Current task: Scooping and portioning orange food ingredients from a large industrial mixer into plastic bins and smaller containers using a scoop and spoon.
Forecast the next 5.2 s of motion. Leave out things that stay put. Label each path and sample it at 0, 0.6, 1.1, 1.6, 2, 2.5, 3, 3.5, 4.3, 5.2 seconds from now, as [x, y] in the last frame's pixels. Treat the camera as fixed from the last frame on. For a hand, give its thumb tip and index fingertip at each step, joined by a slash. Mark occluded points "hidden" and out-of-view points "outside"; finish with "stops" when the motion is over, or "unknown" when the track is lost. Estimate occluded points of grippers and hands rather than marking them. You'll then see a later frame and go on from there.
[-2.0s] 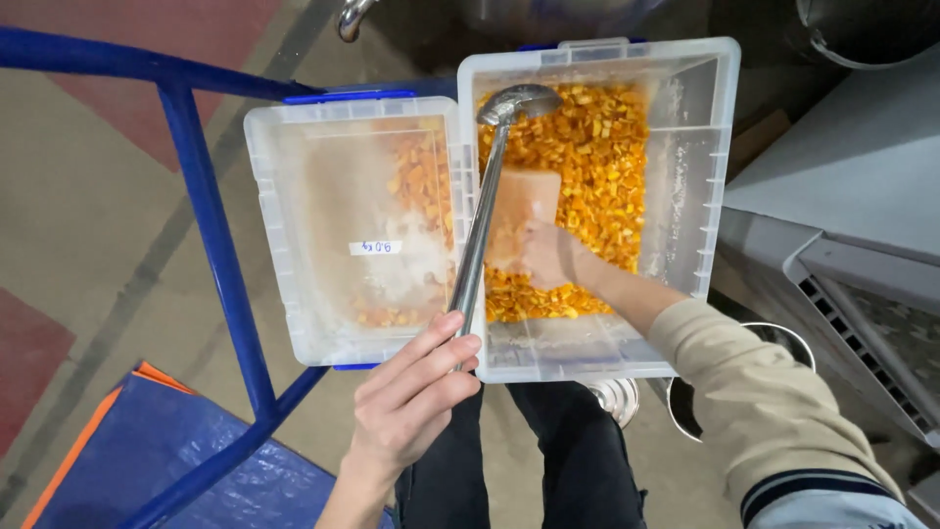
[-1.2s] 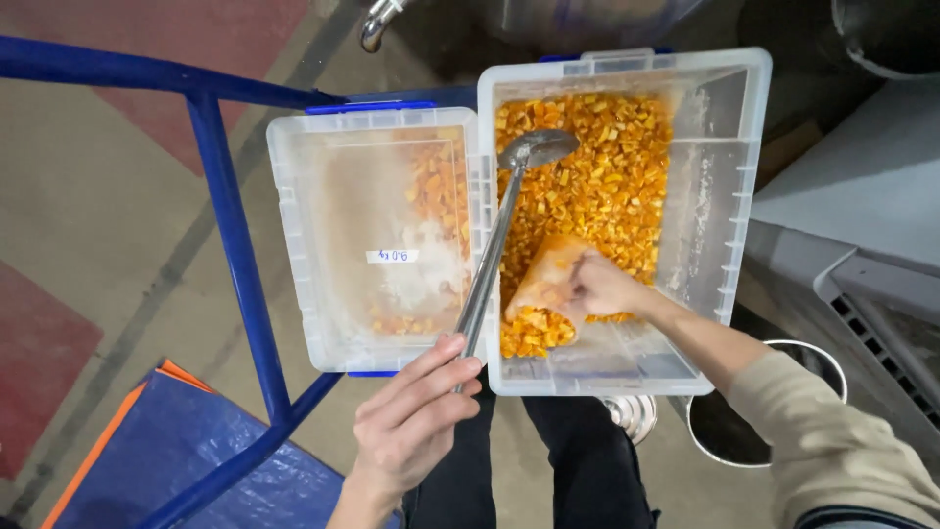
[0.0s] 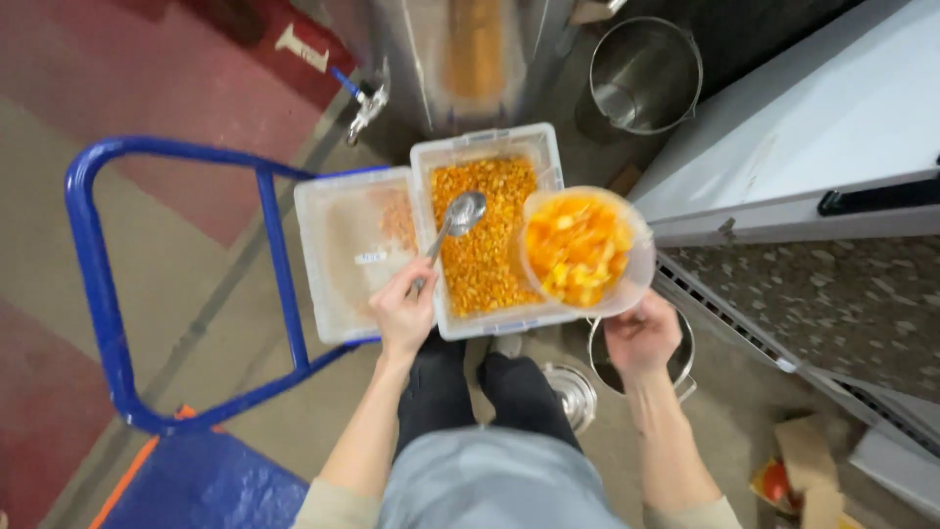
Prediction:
clear plastic measuring jug: [585, 251] [603, 181] [642, 96] outside outside outside outside outside outside outside
long stainless steel spoon: [442, 240] [420, 241] [421, 212] [416, 200] [416, 202] [411, 193] [424, 204] [436, 214] [426, 209] [430, 201]
left hand: [434, 274]/[433, 280] [428, 267]/[426, 269] [423, 243]/[427, 243] [419, 238]/[423, 242] [424, 242]/[427, 239] [421, 244]/[426, 243] [430, 254]/[437, 250] [442, 261]/[450, 259] [434, 258]/[439, 257] [429, 240]/[430, 243]
right hand: [647, 306]/[635, 313] [673, 243]/[659, 242] [746, 137]/[730, 67] outside outside outside outside outside outside outside

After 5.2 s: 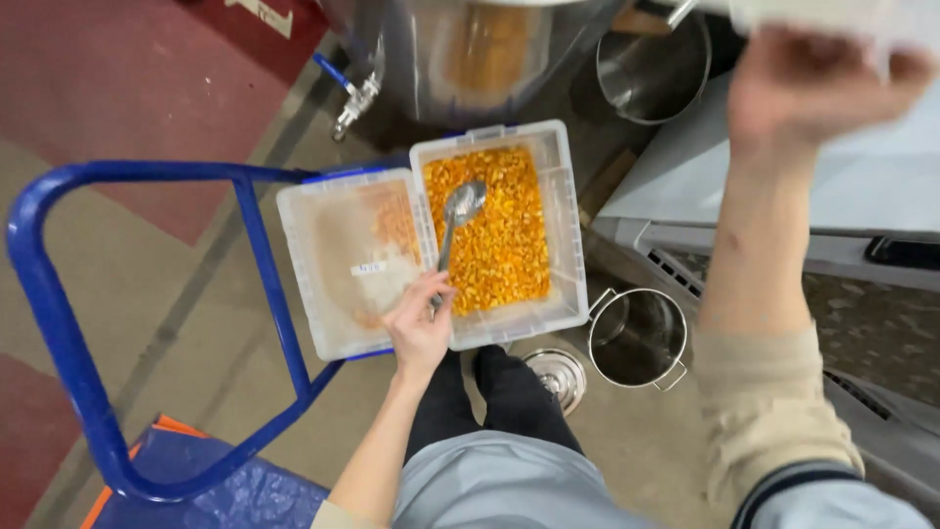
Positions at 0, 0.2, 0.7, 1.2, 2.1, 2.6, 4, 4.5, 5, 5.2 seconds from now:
clear plastic measuring jug: [830, 18] [620, 175] [505, 194] [526, 259] [515, 227] [485, 272] [576, 276] [632, 279] [658, 215] [701, 208]
long stainless steel spoon: [448, 244] [442, 236] [438, 251] [441, 259] [443, 250] [447, 249] [479, 296] [479, 297] [449, 261] [445, 252]
left hand: [449, 288]/[450, 291] [449, 282]/[448, 290] [451, 306]/[449, 315] [454, 313]/[451, 320] [456, 308]/[452, 317] [457, 302]/[453, 311] [476, 333]/[472, 344] [481, 335]/[477, 344] [461, 292]/[455, 296] [454, 283]/[448, 287]
right hand: [905, 40]/[867, 33] [683, 226]/[672, 230] [522, 237]/[523, 235] [538, 293]/[537, 288] [505, 264]/[512, 261] [490, 310]/[495, 306] [630, 320]/[626, 318] [695, 331]/[687, 330] [721, 291]/[708, 297] [783, 291]/[764, 244]

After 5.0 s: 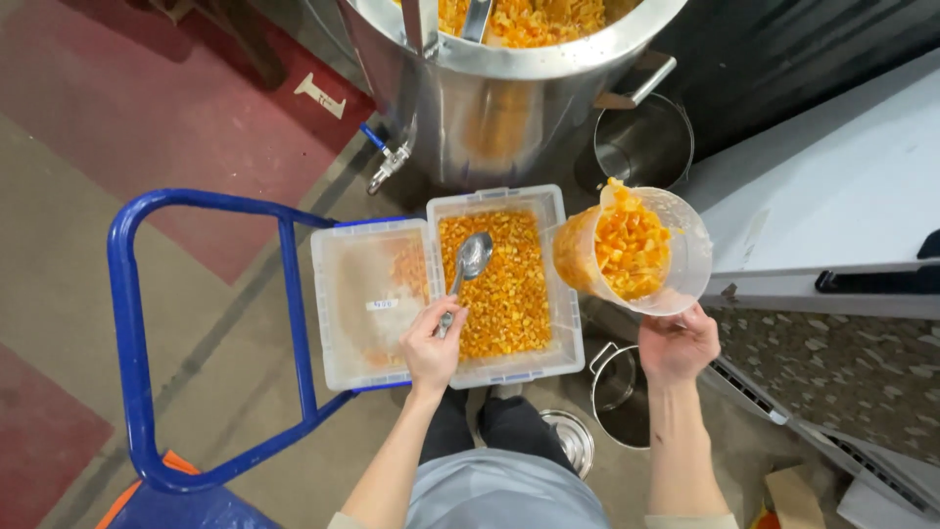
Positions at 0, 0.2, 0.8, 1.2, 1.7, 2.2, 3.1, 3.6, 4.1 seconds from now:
clear plastic measuring jug: [634, 250] [660, 234] outside outside outside outside outside outside outside
long stainless steel spoon: [458, 281] [455, 273] [447, 251] [443, 243] [444, 248] [450, 256] stops
left hand: [467, 308]/[461, 311] [461, 301]/[456, 303] [453, 284]/[453, 284] [454, 285]/[455, 284] [458, 291]/[460, 293] [464, 297]/[464, 297] [461, 303]/[461, 304] stops
right hand: [691, 315]/[682, 321] [728, 298]/[713, 264] outside outside [558, 6]/[579, 17] [583, 16]/[601, 0] outside outside [723, 3]/[707, 29]

